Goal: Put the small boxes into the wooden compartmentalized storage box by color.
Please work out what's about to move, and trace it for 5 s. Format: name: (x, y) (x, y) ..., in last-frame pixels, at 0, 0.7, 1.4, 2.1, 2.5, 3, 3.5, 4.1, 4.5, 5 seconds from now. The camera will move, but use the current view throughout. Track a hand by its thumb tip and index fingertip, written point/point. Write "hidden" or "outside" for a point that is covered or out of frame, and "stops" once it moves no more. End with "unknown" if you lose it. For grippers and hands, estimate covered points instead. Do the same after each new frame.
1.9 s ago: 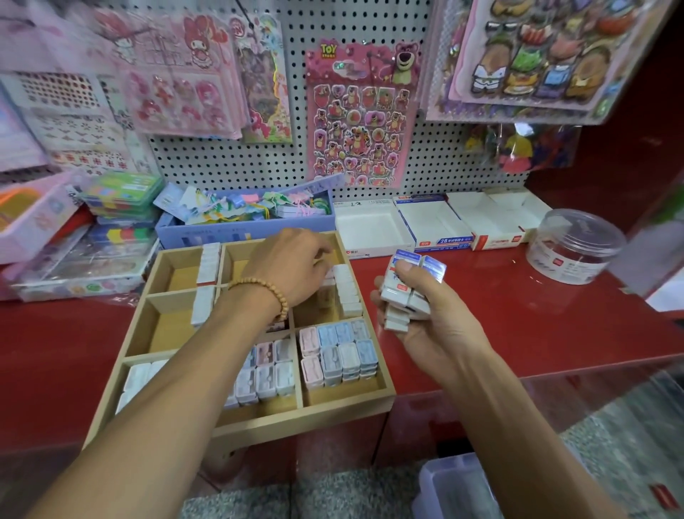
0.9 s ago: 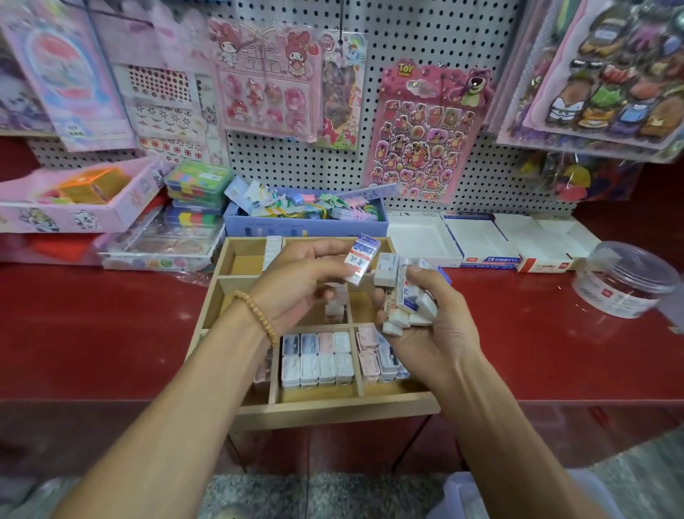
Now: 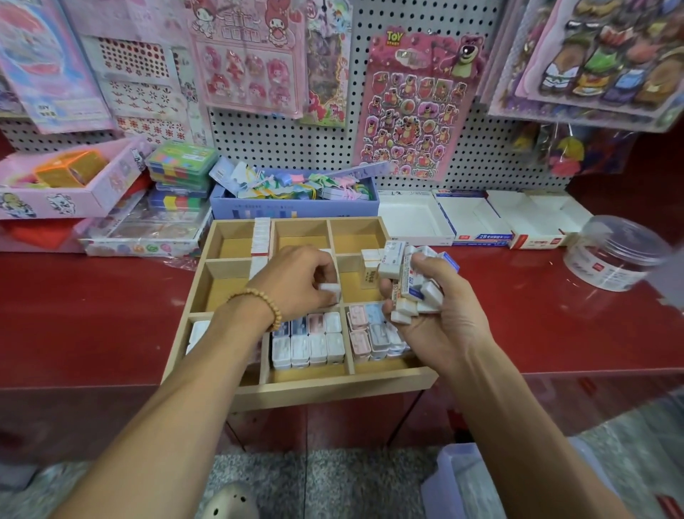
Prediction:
handful of small boxed erasers: (413, 281) (395, 280) (396, 271) (371, 271) (361, 269) (386, 269) (398, 274) (378, 276) (374, 278) (385, 290)
small white boxed eraser: (392, 259) (368, 257) (263, 243) (256, 291) (255, 294) hidden hidden hidden hidden hidden
small white boxed eraser: hidden hidden hidden (357, 238) (285, 278) (303, 284) (297, 267) (245, 291) (256, 297) hidden
blue and white boxed eraser: hidden hidden hidden hidden (350, 252) (371, 252) (384, 256) (362, 258) (358, 260) (365, 269)
left hand: (337, 294)/(331, 285) (376, 270)/(384, 243) (264, 245)/(261, 230) (262, 304)/(257, 287) (260, 287)/(252, 276) (307, 289)/(304, 269) (297, 272)/(309, 263) (254, 299)/(259, 284) (261, 295)/(263, 291) (362, 262)/(361, 248)
right hand: (401, 261)/(387, 257) (377, 261)/(363, 257) (396, 242)/(368, 252) (363, 245)/(345, 248) (356, 242)/(340, 247) (377, 239)/(362, 245) (390, 245)/(374, 250) (368, 246)/(353, 250) (364, 249)/(354, 252) (372, 257)/(356, 255)

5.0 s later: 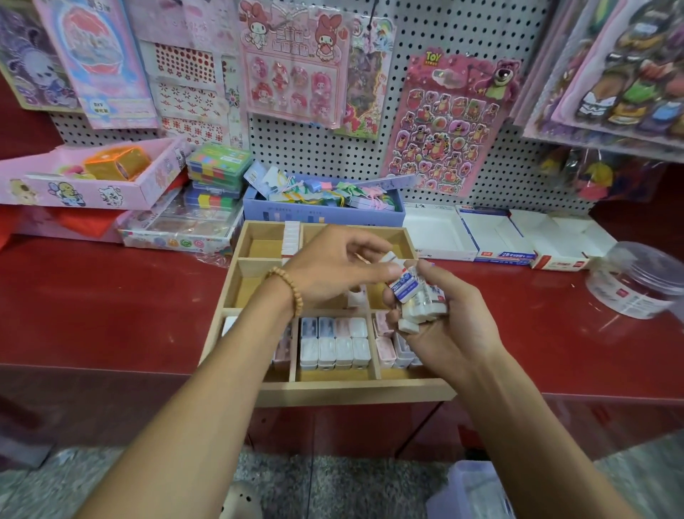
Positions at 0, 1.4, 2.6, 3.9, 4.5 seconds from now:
handful of small boxed erasers: (418, 299) (381, 249) (385, 267) (401, 273) (420, 284)
blue and white boxed eraser: (399, 277) (268, 225) hidden hidden hidden
blue and white boxed eraser: hidden (379, 232) (375, 240) (335, 266) hidden
blue and white boxed eraser: hidden hidden hidden (391, 254) (328, 269)
left hand: (397, 270)/(395, 256) (263, 222)/(267, 216) (380, 247)/(376, 230) (334, 227)/(333, 230) (325, 277)/(328, 262)
right hand: (408, 266)/(391, 263) (379, 230)/(369, 230) (381, 239)/(359, 236) (389, 260)/(381, 247) (405, 276)/(397, 261)

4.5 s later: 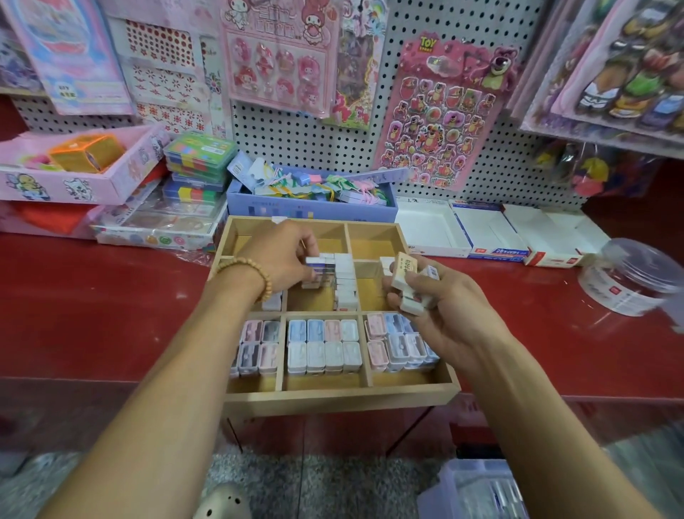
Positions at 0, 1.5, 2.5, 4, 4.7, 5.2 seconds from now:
handful of small boxed erasers: (414, 286) (479, 300) (424, 252) hidden hidden hidden
blue and white boxed eraser: hidden (467, 305) (406, 257) (326, 272) hidden hidden
small white boxed eraser: hidden (492, 286) (439, 244) (376, 257) (305, 225) (255, 263)
left hand: (314, 277)/(317, 262) (394, 272)/(399, 261) (404, 262)/(399, 244) (323, 279)/(330, 264) (300, 224)/(306, 207) (258, 260)/(262, 252)
right hand: (399, 277)/(390, 261) (462, 279)/(452, 276) (409, 235)/(403, 234) (375, 263)/(378, 262) (310, 237)/(313, 233) (346, 236)/(339, 245)

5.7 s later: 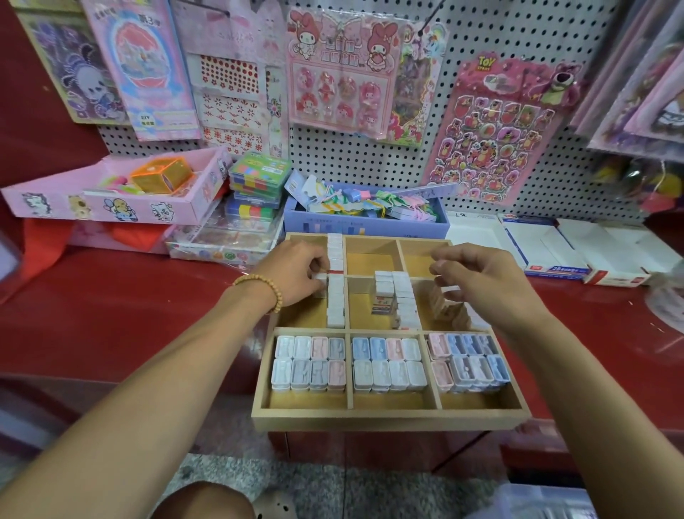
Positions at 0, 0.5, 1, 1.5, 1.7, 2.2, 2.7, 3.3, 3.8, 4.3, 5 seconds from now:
left hand: (321, 281)/(325, 271) (412, 317)/(416, 316) outside outside outside outside outside outside outside outside outside
right hand: (439, 262)/(429, 257) (534, 276)/(524, 266) outside outside outside outside outside outside outside outside outside

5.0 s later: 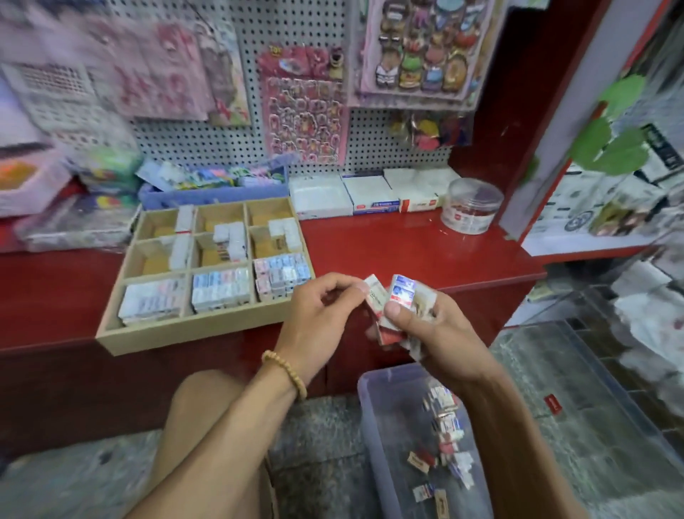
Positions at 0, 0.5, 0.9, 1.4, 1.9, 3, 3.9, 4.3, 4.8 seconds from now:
handful of red, blue and white boxed erasers: (404, 311) (338, 266) (282, 230) (240, 202) (240, 199) (237, 199) (276, 230) (297, 239) (281, 235)
red and white boxed eraser: (375, 294) (283, 251) (193, 227) (169, 210) (176, 213) hidden hidden hidden hidden
red and white boxed eraser: hidden (323, 276) (270, 235) (221, 203) (222, 197) (175, 218) hidden hidden hidden
blue and white boxed eraser: (401, 293) (330, 246) (272, 210) (231, 184) (232, 178) (218, 190) (209, 211) (222, 243) (222, 240)
red and white boxed eraser: hidden hidden hidden hidden hidden hidden (266, 236) (288, 236) (262, 230)
beige boxed eraser: hidden hidden hidden hidden hidden (238, 188) (280, 210) (305, 218) (287, 214)
small white boxed eraser: hidden hidden hidden hidden hidden hidden hidden (300, 258) (282, 254)
left hand: (365, 287)/(372, 293) (280, 250)/(277, 235) (193, 225)/(190, 214) (175, 216)/(168, 206) (177, 218)/(174, 196) (175, 218)/(171, 207) (210, 213)/(206, 203) (224, 245)/(218, 234) (220, 242)/(214, 231)
right hand: (377, 301)/(375, 297) (319, 251)/(318, 258) (264, 213)/(259, 218) (222, 186)/(221, 190) (224, 181)/(224, 186) (213, 198)/(214, 198) (246, 218)/(248, 216) (281, 213)/(276, 228) (263, 213)/(259, 225)

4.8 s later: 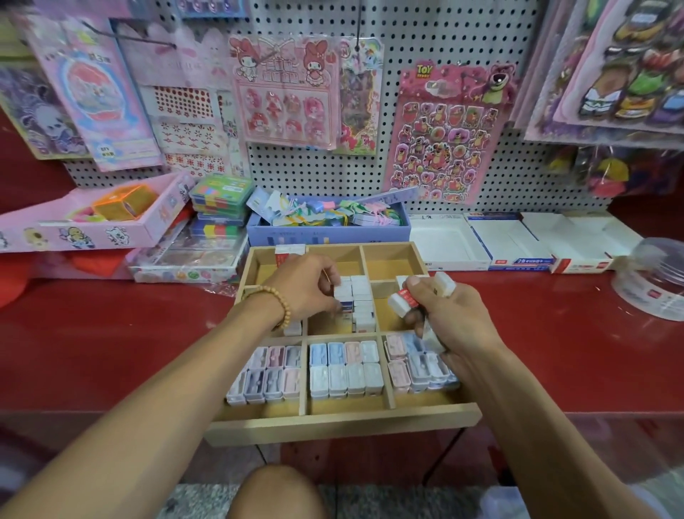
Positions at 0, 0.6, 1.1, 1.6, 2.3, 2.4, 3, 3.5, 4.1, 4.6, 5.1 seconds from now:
handful of red, blue and white boxed erasers: (426, 307) (387, 287) (369, 264) (376, 268) hidden hidden hidden hidden hidden hidden hidden
red and white boxed eraser: (405, 300) (313, 259) (273, 249) (285, 254) hidden hidden hidden hidden hidden hidden hidden
beige boxed eraser: (442, 284) (387, 261) (348, 246) (358, 250) (392, 261) (404, 268) (414, 304) hidden hidden hidden hidden
small white boxed eraser: (431, 337) (393, 297) (384, 283) (393, 286) (438, 316) (454, 325) (523, 361) (501, 350) (458, 329) (350, 302) (269, 294)
left hand: (341, 301)/(338, 288) (305, 260)/(308, 252) (271, 239)/(273, 233) (283, 259)/(285, 251) (380, 265)/(379, 256) (391, 272)/(393, 261) (416, 305)/(413, 296) (459, 303)/(446, 304) (429, 324)/(443, 325) (347, 307)/(344, 284) (268, 286)/(277, 277)
right hand: (408, 277)/(400, 292) (370, 224)/(352, 260) (352, 240)/(348, 248) (361, 250)/(358, 248) (393, 265)/(392, 255) (408, 269)/(409, 262) (517, 298)/(515, 300) (494, 290)/(493, 290) (476, 295)/(465, 309) (357, 318)/(356, 327) (400, 279)/(390, 267)

